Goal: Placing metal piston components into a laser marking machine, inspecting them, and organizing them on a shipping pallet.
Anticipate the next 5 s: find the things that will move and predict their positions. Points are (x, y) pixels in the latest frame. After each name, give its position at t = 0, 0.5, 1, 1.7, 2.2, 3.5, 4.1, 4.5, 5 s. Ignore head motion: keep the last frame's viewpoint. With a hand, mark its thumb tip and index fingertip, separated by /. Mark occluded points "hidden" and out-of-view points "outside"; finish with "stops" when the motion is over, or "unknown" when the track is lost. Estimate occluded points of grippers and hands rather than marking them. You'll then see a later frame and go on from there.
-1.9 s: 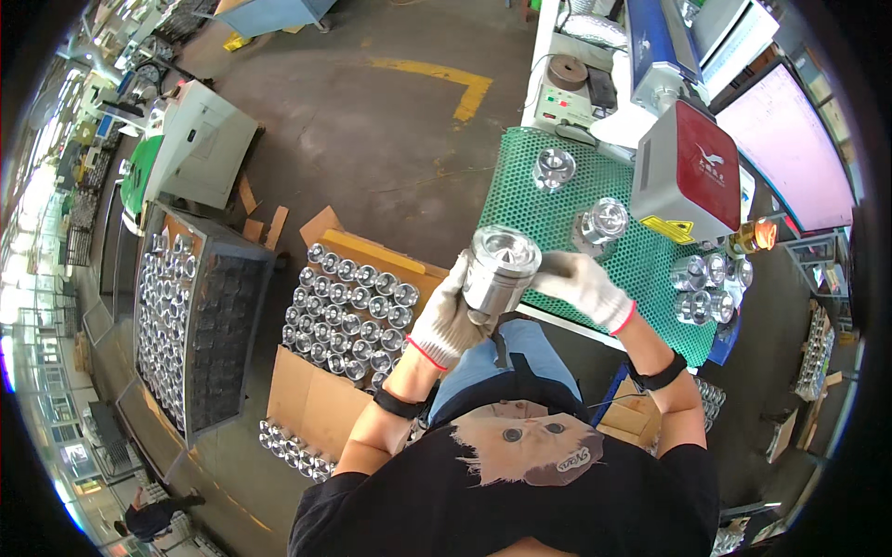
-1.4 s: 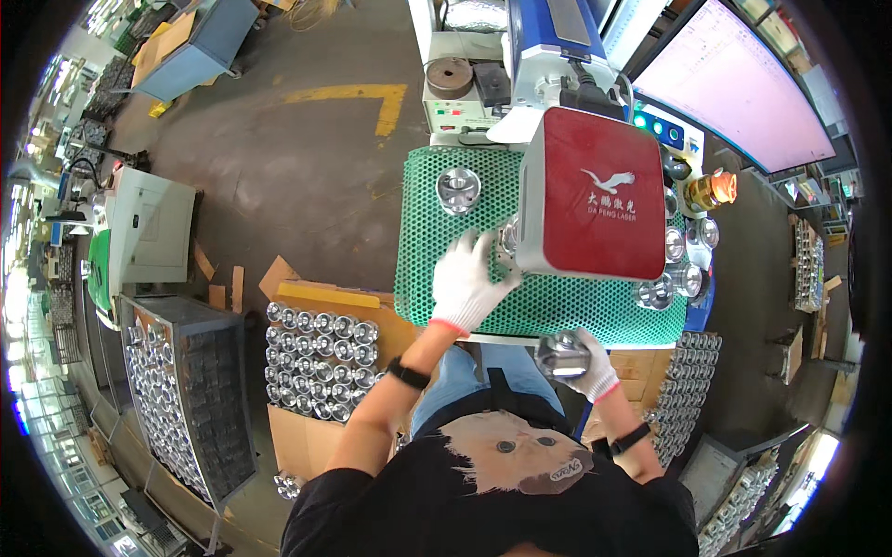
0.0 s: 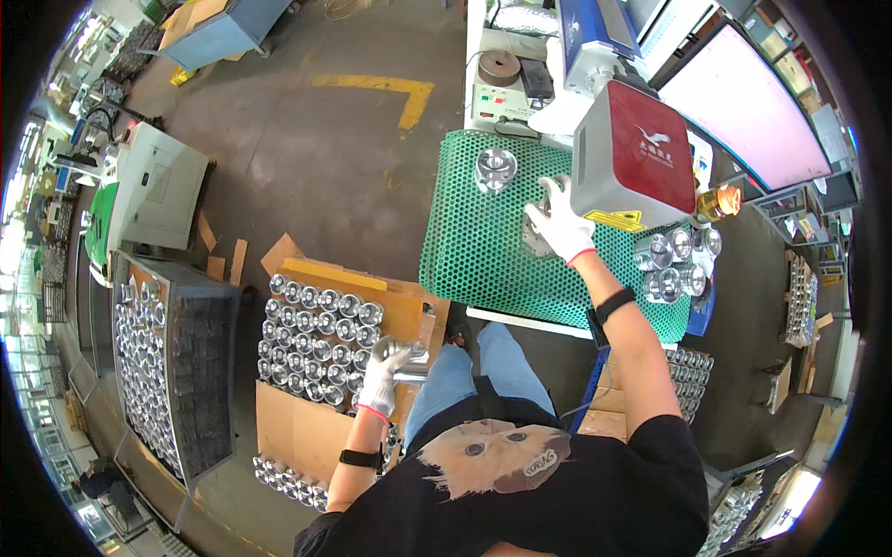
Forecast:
silver metal piston: (406, 362) (447, 365) (480, 316) (478, 209) stops
silver metal piston: (545, 217) (551, 219) (551, 219) (551, 219) (551, 219) (551, 219) (525, 210) (508, 204) (393, 375)
silver metal piston: (662, 285) (662, 285) (662, 285) (662, 285) (653, 284) (516, 260) (596, 330) (576, 280) (546, 215)
left hand: (406, 354)/(394, 337) (431, 341)/(452, 342) (428, 332)/(452, 330) (441, 311)/(458, 309) (481, 285)/(493, 289) (480, 252)/(502, 255) (555, 255)/(543, 231) (531, 218)/(505, 191) (396, 369)/(383, 356)
right hand: (531, 210)/(543, 195) (522, 345)/(524, 330) (491, 310)/(484, 302) (483, 254)/(496, 248) (642, 284)/(649, 285) (528, 281)/(515, 290) (606, 312)/(588, 319) (602, 261)/(601, 249) (530, 218)/(539, 200)

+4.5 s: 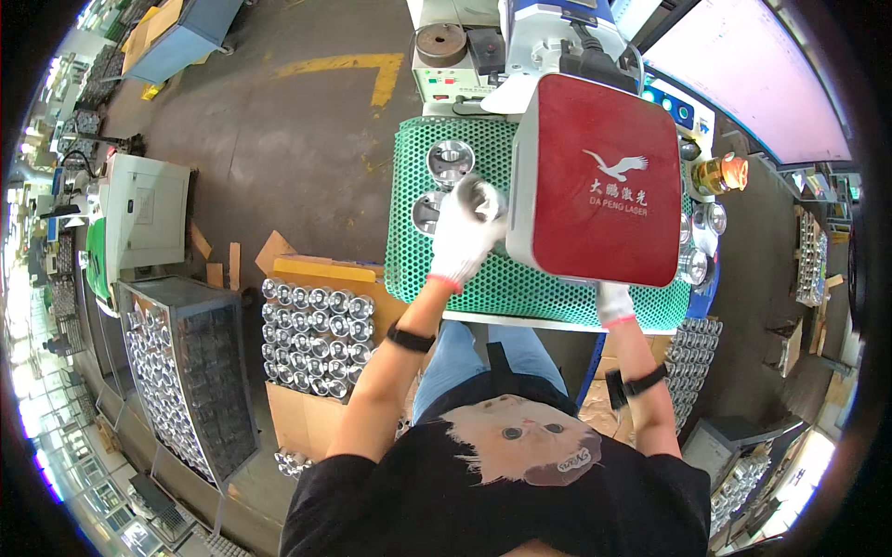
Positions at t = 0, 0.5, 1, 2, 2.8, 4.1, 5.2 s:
silver metal piston: (478, 202) (378, 377) (380, 382) (472, 409) (437, 260) hidden (433, 265)
silver metal piston: (559, 283) (522, 211) (517, 209) (522, 228) (522, 228) (522, 228) (499, 196)
silver metal piston: (650, 245) (650, 245) (650, 245) (650, 245) (650, 245) (426, 325) (595, 280)
left hand: (505, 217)/(476, 184) (382, 369)/(370, 355) (386, 375)/(377, 361) (451, 343)/(501, 337) (428, 272)/(450, 271) (395, 323)/(441, 302) (522, 214)/(503, 189)
right hand: (594, 252)/(593, 236) (508, 210)/(520, 186) (502, 193)/(513, 172) (491, 399)/(498, 347) (437, 276)/(437, 270) (470, 323)/(453, 331) (613, 260)/(598, 254)

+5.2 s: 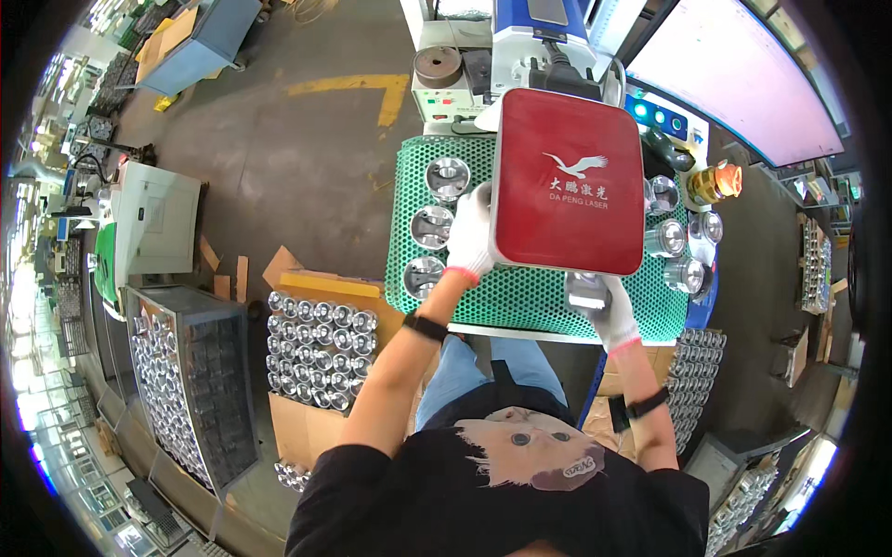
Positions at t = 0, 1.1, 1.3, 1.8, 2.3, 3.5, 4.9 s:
silver metal piston: (488, 209) (389, 379) (398, 369) (451, 382) (483, 276) stops
silver metal piston: (587, 290) (513, 221) (512, 231) (512, 231) (512, 231) (512, 231) (494, 205)
silver metal piston: (635, 201) (635, 201) (635, 201) (635, 201) (635, 201) (592, 291) (586, 291)
left hand: (513, 227)/(494, 203) (393, 367)/(388, 352) (401, 353)/(401, 337) (442, 349)/(470, 352) (422, 333)/(438, 327) (418, 339)/(432, 332) (510, 215)/(496, 195)
right hand: (605, 269)/(590, 263) (500, 219)/(517, 204) (512, 287)/(523, 269) (473, 370)/(469, 355) (498, 272)/(507, 273) (591, 289)/(592, 276) (606, 263)/(594, 259)

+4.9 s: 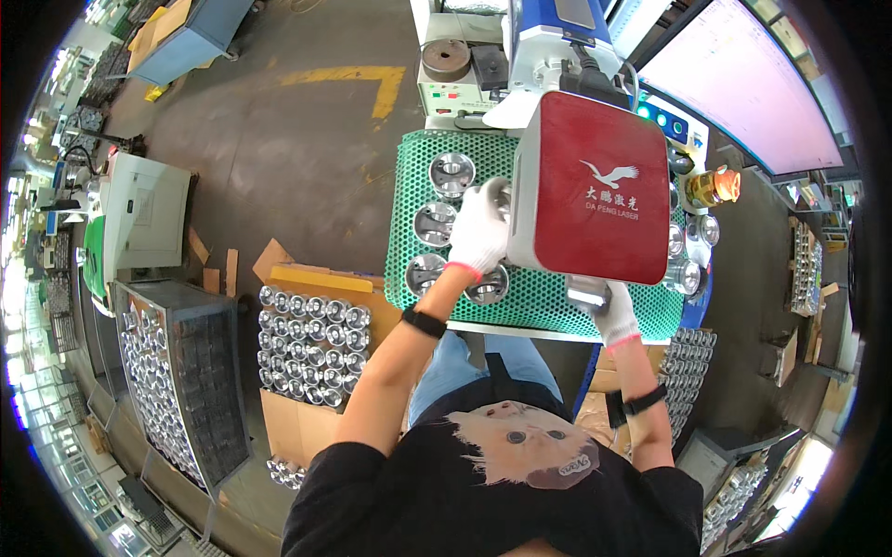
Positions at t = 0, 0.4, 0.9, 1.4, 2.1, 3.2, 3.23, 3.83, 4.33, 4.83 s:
silver metal piston: (436, 224) (436, 224) (436, 224) (436, 224) (436, 224) (436, 224) (436, 224) (423, 254) (394, 498) (405, 489)
silver metal piston: (426, 276) (426, 276) (426, 276) (426, 276) (426, 276) (426, 276) (426, 276) (434, 303) (422, 500) (430, 489)
silver metal piston: (488, 283) (488, 283) (488, 283) (488, 283) (488, 283) (547, 302) (553, 303) (530, 330) (427, 364) (389, 316)
silver metal piston: (502, 203) (385, 350) (390, 398) (399, 380) (479, 366) (539, 346) (546, 347) (528, 377) (437, 393) (387, 340)
silver metal piston: (588, 291) (520, 219) (520, 223) stops
left hand: (516, 214)/(501, 193) (390, 346)/(373, 325) (397, 393)/(388, 376) (399, 373)/(398, 356) (461, 338)/(485, 340) (437, 283)/(439, 253) (434, 272)/(441, 234) (428, 269)/(429, 266) (416, 492)/(409, 493) (424, 496)/(418, 497)
right hand: (607, 264)/(595, 259) (506, 229)/(524, 197) (513, 211)/(518, 187) (534, 248)/(551, 224) (491, 369)/(488, 352) (543, 323)/(543, 314) (553, 327)/(553, 318) (536, 356)/(533, 338) (442, 370)/(440, 363) (396, 324)/(395, 315)

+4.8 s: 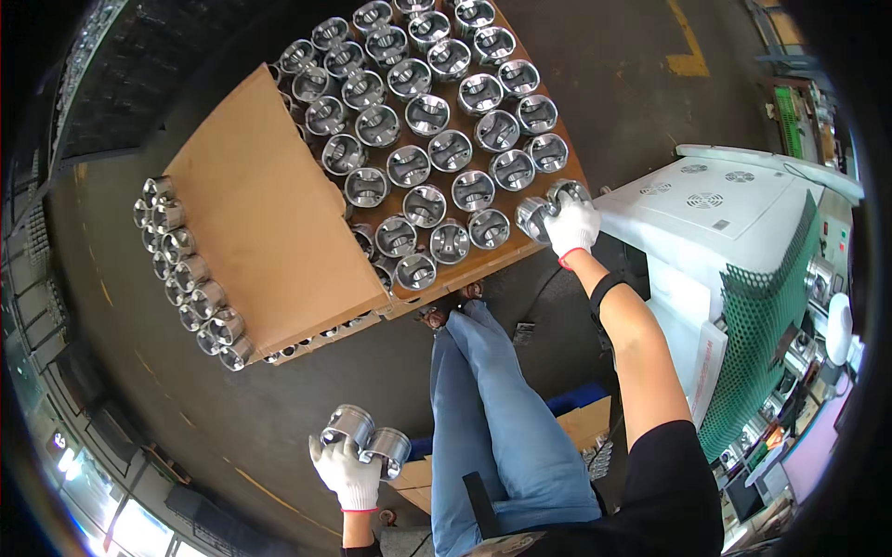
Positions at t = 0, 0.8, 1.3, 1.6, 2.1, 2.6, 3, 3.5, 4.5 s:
silver metal piston: (348, 427) (279, 269) (256, 258) (272, 246) (202, 188) (173, 163) (169, 184) (169, 184) hidden
silver metal piston: (386, 451) (299, 309) (273, 292) (297, 281) (236, 205) (215, 171) (214, 178) hidden hidden
left hand: (367, 454)/(355, 449) (290, 285)/(289, 277) (252, 296)/(233, 273) (294, 305)/(262, 262) (301, 308)/(273, 263) (299, 312)/(274, 263) (308, 315)/(282, 265) (297, 314)/(273, 279) (408, 455)/(413, 431)
right hand: (552, 211)/(560, 202) (526, 270)/(528, 249) (295, 291)/(281, 267) (293, 267)/(279, 251) (218, 195)/(212, 185) (196, 169)/(180, 161) (289, 323)/(281, 307) (497, 496)/(504, 490) (348, 497)/(350, 490)

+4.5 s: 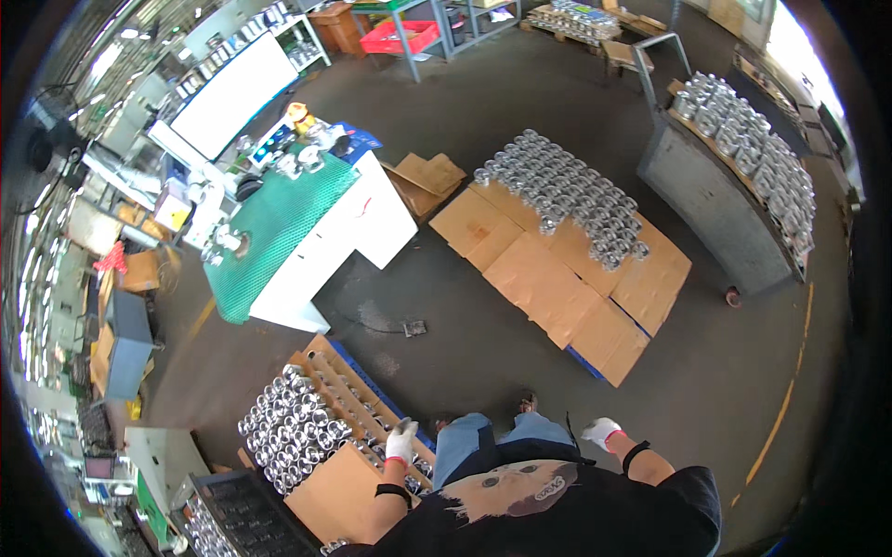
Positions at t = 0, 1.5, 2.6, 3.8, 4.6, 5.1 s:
large yellow sheet: hidden (364, 125) (378, 108) (400, 119) (410, 125) (412, 126)
left hand: (414, 423)/(410, 420) (331, 223)/(326, 227) (337, 237)/(326, 242) (383, 114)/(380, 126) (400, 114)/(394, 124) (409, 126)/(409, 139)
right hand: (582, 436)/(584, 431) (414, 162)/(410, 166) (423, 137)/(419, 139) (448, 169)/(446, 173) (457, 214)/(455, 220) (464, 216)/(462, 227)

